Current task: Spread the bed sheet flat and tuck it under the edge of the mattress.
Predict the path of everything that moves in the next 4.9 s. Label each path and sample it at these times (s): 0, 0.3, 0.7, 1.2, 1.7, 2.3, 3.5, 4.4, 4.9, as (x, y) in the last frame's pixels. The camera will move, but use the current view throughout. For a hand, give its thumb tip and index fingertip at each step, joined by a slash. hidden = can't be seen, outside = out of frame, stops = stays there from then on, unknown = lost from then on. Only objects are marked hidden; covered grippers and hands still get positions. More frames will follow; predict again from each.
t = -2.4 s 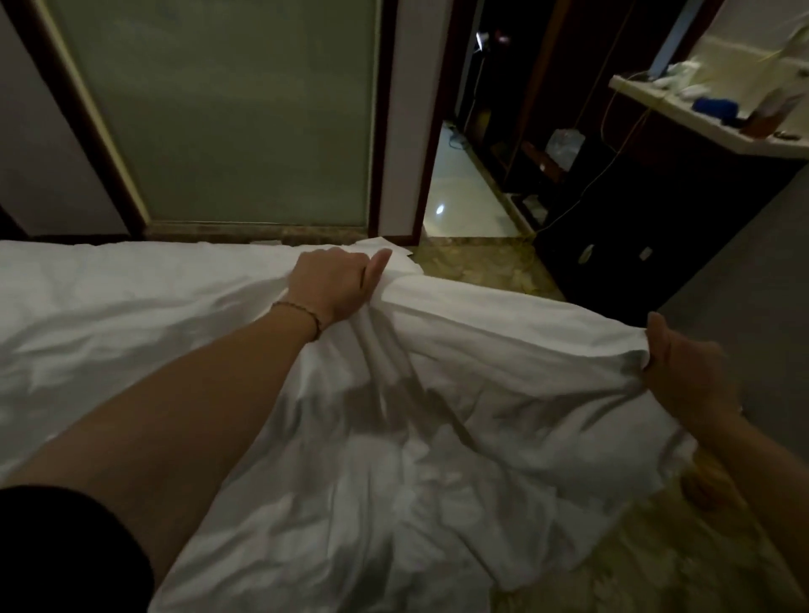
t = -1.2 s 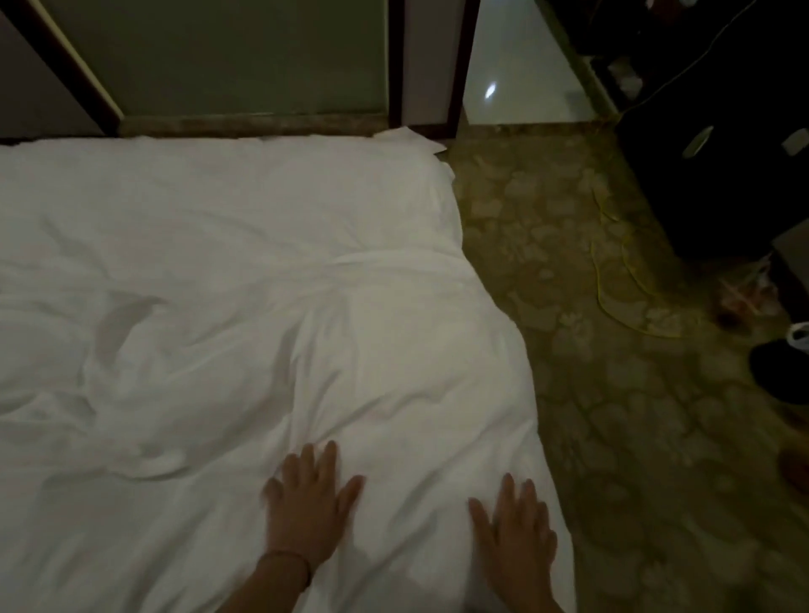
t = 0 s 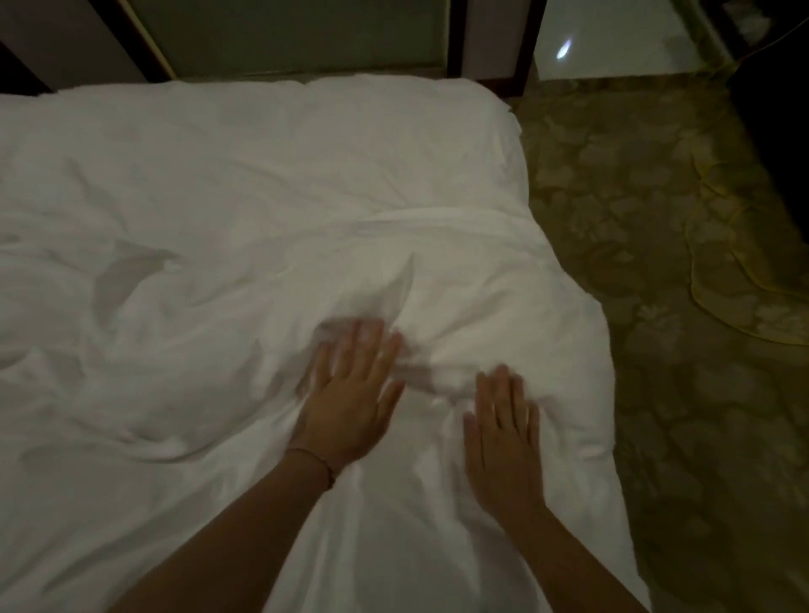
white bed sheet (duvet cover): (291, 341) (276, 337) (172, 353) (177, 381) (200, 368) (178, 314) (84, 303) (132, 279) (146, 281)
left hand: (396, 380)/(392, 336) (255, 367)/(250, 341) (265, 437)/(276, 388) (144, 470)/(149, 434) (264, 409)/(279, 366) (142, 339)/(153, 310) (62, 265)/(77, 246) (39, 232)/(32, 218) (147, 282)/(158, 250)
right hand: (473, 414)/(486, 376) (416, 382)/(428, 348) (280, 435)/(305, 384) (298, 497)/(321, 451) (293, 424)/(311, 383) (280, 365)/(304, 335) (179, 264)/(199, 245) (191, 257)/(210, 234) (195, 304)/(213, 275)

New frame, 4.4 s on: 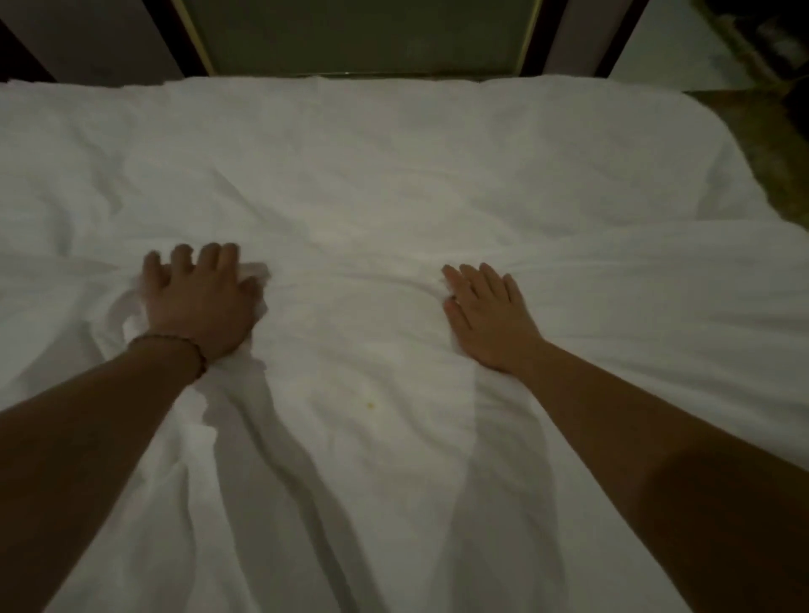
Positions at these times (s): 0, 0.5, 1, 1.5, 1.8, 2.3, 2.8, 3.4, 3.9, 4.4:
white bed sheet (duvet cover): (367, 335) (401, 339) (425, 349) (394, 388) (332, 406) (184, 428) (56, 474) outside outside outside
left hand: (248, 276)/(225, 254) (420, 342)/(406, 295) (396, 342)/(358, 303) (401, 476)/(389, 424) (274, 485)/(263, 430) outside outside outside outside outside
right hand: (452, 303)/(451, 271) (482, 368)/(482, 326) (537, 383)/(544, 337) (505, 487)/(501, 428) (484, 484)/(494, 425) (162, 578)/(209, 473) outside outside outside outside

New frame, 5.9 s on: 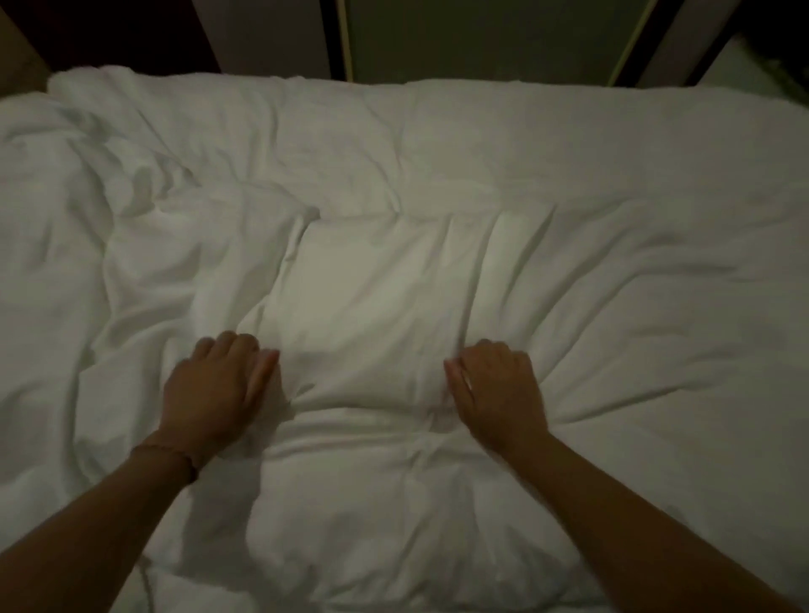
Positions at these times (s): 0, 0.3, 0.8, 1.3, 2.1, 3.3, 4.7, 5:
white bed sheet (duvet cover): (423, 316) (414, 282) (393, 252) (354, 217) (255, 237) (61, 262) outside outside
left hand: (271, 351)/(252, 358) (345, 247)/(324, 214) (353, 249)/(324, 263) (291, 165)/(254, 177) (103, 214)/(95, 191) outside outside outside
right hand: (457, 353)/(471, 370) (427, 249)/(452, 232) (392, 258)/(419, 270) (356, 180)/(384, 199) (123, 256)/(198, 238) (20, 253)/(88, 247) outside outside

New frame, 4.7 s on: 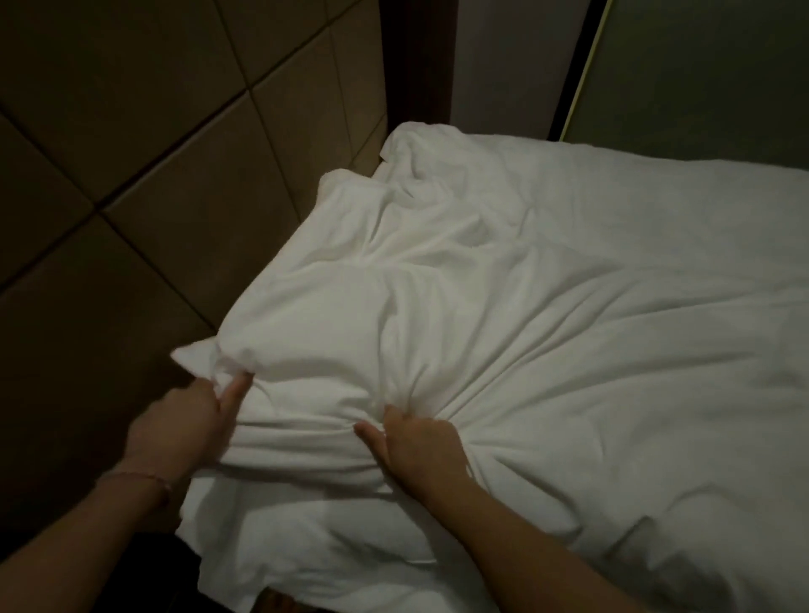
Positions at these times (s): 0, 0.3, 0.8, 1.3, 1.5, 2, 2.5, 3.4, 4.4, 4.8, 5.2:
white bed sheet (duvet cover): (544, 335) (541, 332) (512, 337) (505, 332) (503, 334) (516, 342) (519, 351) (527, 347) (538, 358) (607, 322) (607, 322)
left hand: (243, 378)/(212, 372) (257, 296)/(215, 302) (329, 246)/(302, 259) (291, 245)/(262, 235) (425, 220)/(433, 186) (381, 249)/(377, 225) (350, 281)/(348, 257) (446, 433)/(409, 416) (438, 372)/(428, 331) (456, 321)/(428, 286) (515, 214)/(469, 192)
right hand: (363, 420)/(399, 439) (387, 370)/(411, 384) (393, 291)/(418, 305) (386, 287)/(401, 297) (391, 290)/(394, 290) (449, 316)/(460, 287) (577, 363)/(595, 345) (540, 408)/(541, 373) (527, 438)/(533, 397) (602, 315)/(602, 284) (748, 188)/(698, 160)

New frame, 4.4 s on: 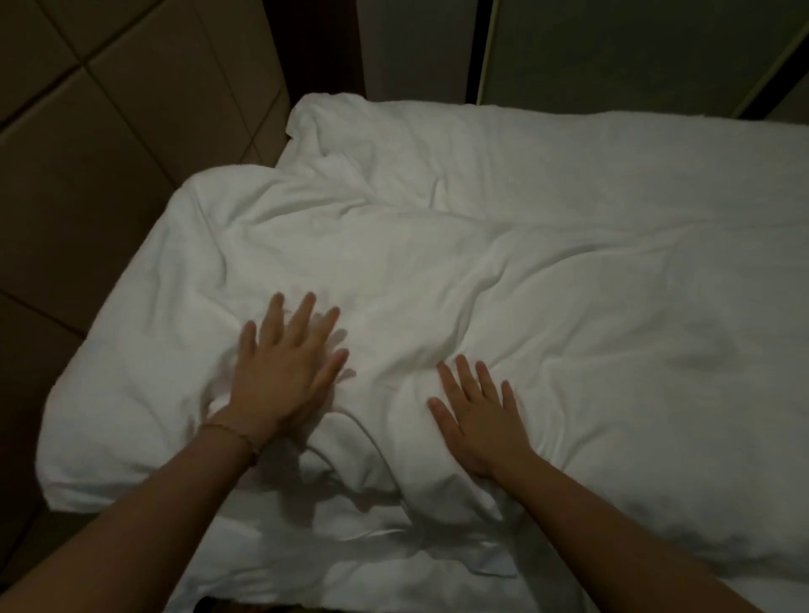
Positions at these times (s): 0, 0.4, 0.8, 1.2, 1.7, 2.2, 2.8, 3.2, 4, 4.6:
white bed sheet (duvet cover): (461, 322) (519, 279) (519, 279) (519, 279) (450, 259) (441, 237) (434, 246) (417, 245) (402, 256) (414, 258)
left hand: (337, 354)/(329, 313) (326, 301)/(312, 267) (362, 182)/(326, 163) (291, 126)/(268, 130) (312, 153)/(283, 167) (261, 105)/(239, 118) (324, 146)/(309, 138) (310, 158)/(295, 155) (306, 167)/(298, 173) (308, 164)/(306, 194)
right hand: (436, 403)/(444, 362) (467, 275)/(481, 244) (548, 134)/(531, 110) (389, 102)/(399, 91) (326, 166)/(342, 149) (309, 119)/(326, 104) (357, 148)/(368, 138) (353, 136)/(369, 123) (349, 142)/(370, 151) (354, 156)/(380, 179)

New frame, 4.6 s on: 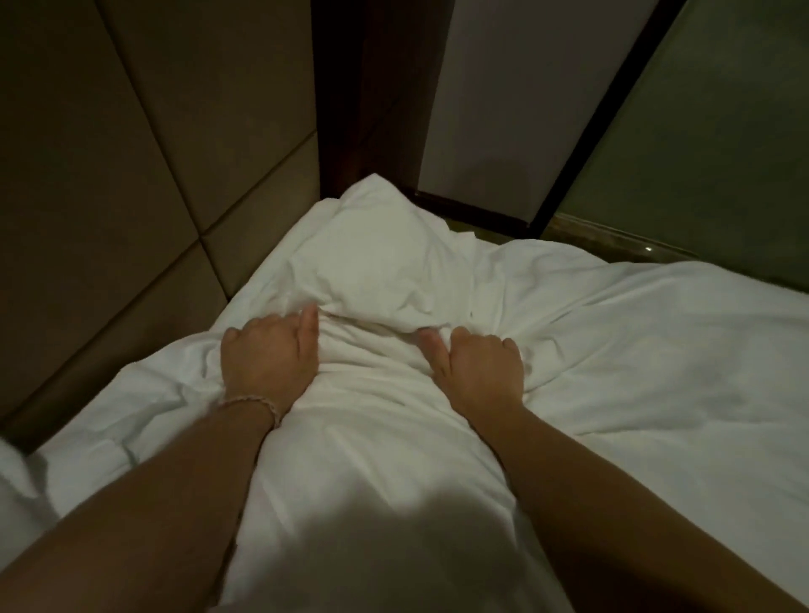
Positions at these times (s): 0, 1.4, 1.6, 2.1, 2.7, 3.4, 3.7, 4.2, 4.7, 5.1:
white bed sheet (duvet cover): (455, 442) outside outside outside outside hidden outside outside outside outside

